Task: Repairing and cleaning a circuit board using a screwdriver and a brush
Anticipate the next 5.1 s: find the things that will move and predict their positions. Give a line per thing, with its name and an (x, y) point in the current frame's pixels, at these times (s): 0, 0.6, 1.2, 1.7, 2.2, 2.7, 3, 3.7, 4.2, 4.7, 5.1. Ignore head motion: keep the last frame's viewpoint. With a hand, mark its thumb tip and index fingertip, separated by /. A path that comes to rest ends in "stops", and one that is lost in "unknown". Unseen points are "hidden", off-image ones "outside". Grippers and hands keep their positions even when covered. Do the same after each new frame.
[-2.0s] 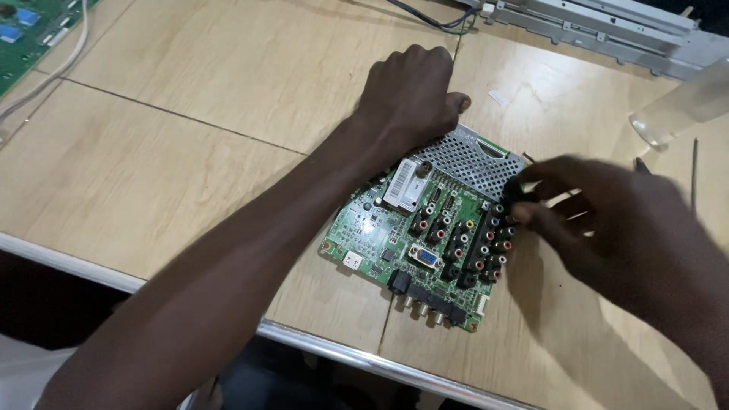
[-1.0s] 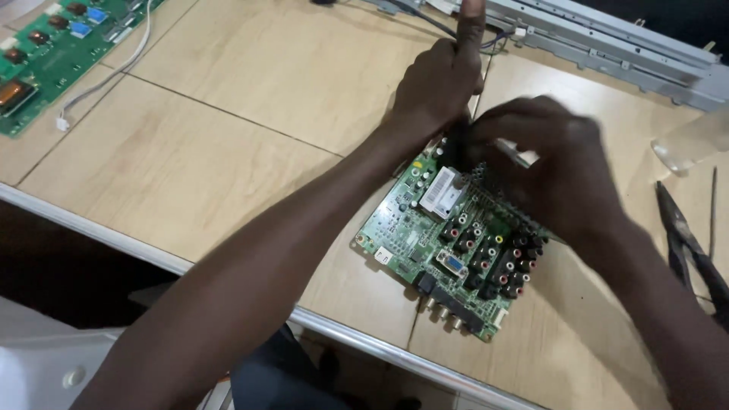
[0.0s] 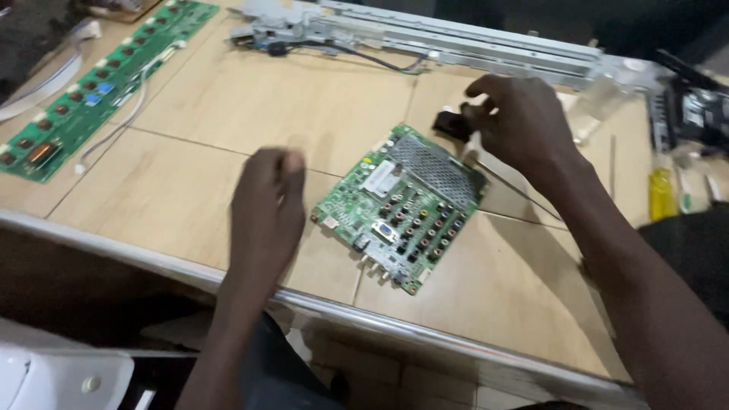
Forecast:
square green circuit board: (399, 207) (398, 194) (392, 191) (390, 194) (394, 196) (430, 230) (442, 291) (427, 252) (432, 208) (425, 220) (419, 213)
large black cloth: (695, 245) (695, 245) (713, 275) outside outside outside outside outside outside outside hidden
pink toothbrush: hidden outside outside outside outside outside (653, 293) (562, 237) (572, 215) (544, 208) (434, 224)
left hand: (295, 157)/(299, 165) (308, 207)/(295, 173) (342, 190)/(348, 176) (335, 182)/(356, 168) (333, 195)/(335, 196) (352, 275)/(383, 249) (372, 298)/(409, 274) (346, 269)/(336, 191) (389, 236)/(373, 187) (396, 224)/(398, 203) (397, 226)/(391, 193)
right hand: (469, 108)/(466, 95) (464, 127)/(480, 167) outside outside outside outside (694, 332)/(676, 315) (525, 260)/(519, 270) (536, 232)/(524, 251) (549, 235)/(550, 209) (472, 247)/(466, 229)

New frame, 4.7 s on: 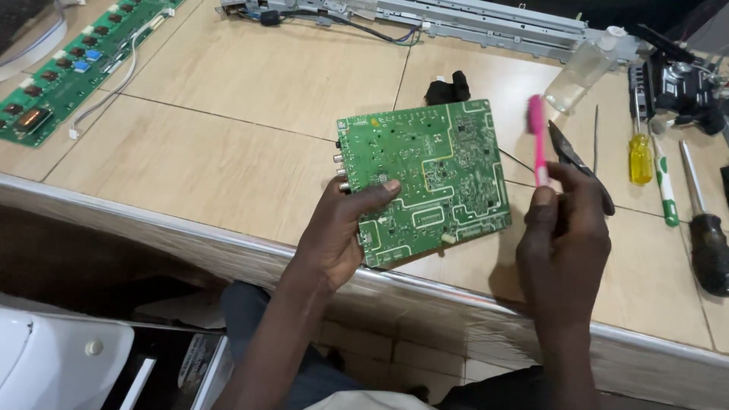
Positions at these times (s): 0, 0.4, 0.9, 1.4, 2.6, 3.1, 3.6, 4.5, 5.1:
pink toothbrush: (540, 154) (436, 178) (442, 167) (465, 118) (376, 272) (384, 298) (431, 255) (376, 213) (415, 148)
left hand: (397, 186)/(397, 168) (397, 188)/(390, 159) (402, 195)/(401, 162) (399, 198)/(399, 166) (327, 139)/(347, 136) (337, 147)/(356, 146) (357, 150)/(363, 161) (312, 163)/(327, 149) (323, 155)/(335, 142)
right hand: (541, 193)/(542, 170) (469, 207)/(463, 191) (483, 195)/(469, 166) (505, 189)/(473, 155) (435, 301)/(414, 277) (439, 318)/(436, 348) (443, 317)/(444, 267) (402, 286)/(397, 240) (427, 206)/(423, 174)

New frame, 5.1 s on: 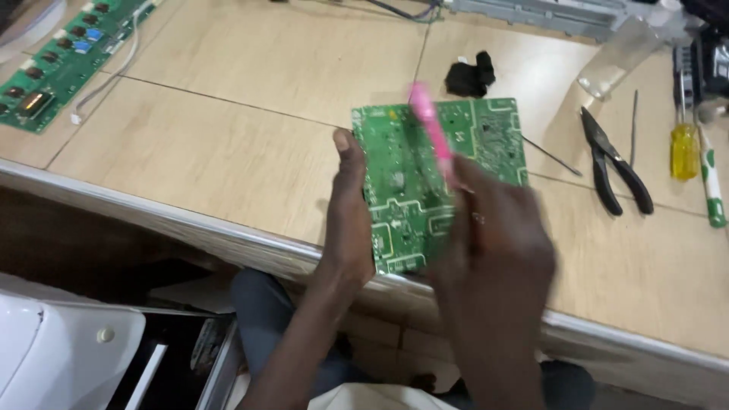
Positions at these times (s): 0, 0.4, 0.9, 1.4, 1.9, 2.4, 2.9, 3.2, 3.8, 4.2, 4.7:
square green circuit board: (440, 182) (450, 185) (450, 182) (447, 180) (456, 185) (457, 187) (451, 189) (455, 185) (453, 192) (451, 186) (444, 186)
pink toothbrush: (437, 139) (540, 169) (554, 132) (572, 143) (559, 165) (563, 276) (544, 283) (544, 271) (498, 280) (565, 236) (500, 216)
left hand: (333, 146)/(346, 129) (415, 162)/(418, 157) (418, 170)/(415, 160) (419, 169)/(406, 160) (425, 172)/(406, 156) (434, 173)/(399, 159) (426, 173)/(406, 160) (432, 172)/(414, 162) (423, 174)/(419, 167) (423, 172)/(411, 161) (416, 171)/(414, 162)
right hand: (447, 202)/(443, 166) (567, 216)/(562, 185) (563, 178)/(560, 143) (583, 191)/(574, 152) (575, 216)/(568, 181) (594, 325)/(583, 294) (560, 334)/(549, 315) (547, 333)/(541, 311) (533, 329)/(518, 303) (582, 293)/(569, 285) (540, 273)/(527, 261)

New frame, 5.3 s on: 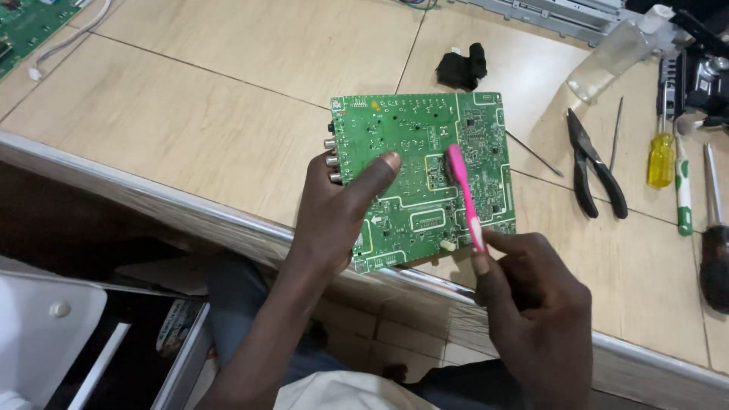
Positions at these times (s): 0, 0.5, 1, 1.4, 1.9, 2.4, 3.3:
pink toothbrush: (468, 200) (472, 198) (453, 219) (422, 278) (422, 286) (421, 288) (376, 240)
left hand: (393, 160)/(379, 151) (393, 159)/(384, 152) (353, 120)/(351, 173) (339, 125)/(366, 152) (361, 131)/(344, 184) (361, 131)/(345, 183) (302, 135)/(314, 118)
right hand: (482, 259)/(482, 242) (487, 258)/(488, 239) (473, 283)/(476, 271) (444, 332)/(449, 331) (431, 343)/(438, 336) (429, 345)/(435, 336) (393, 311)/(394, 304)

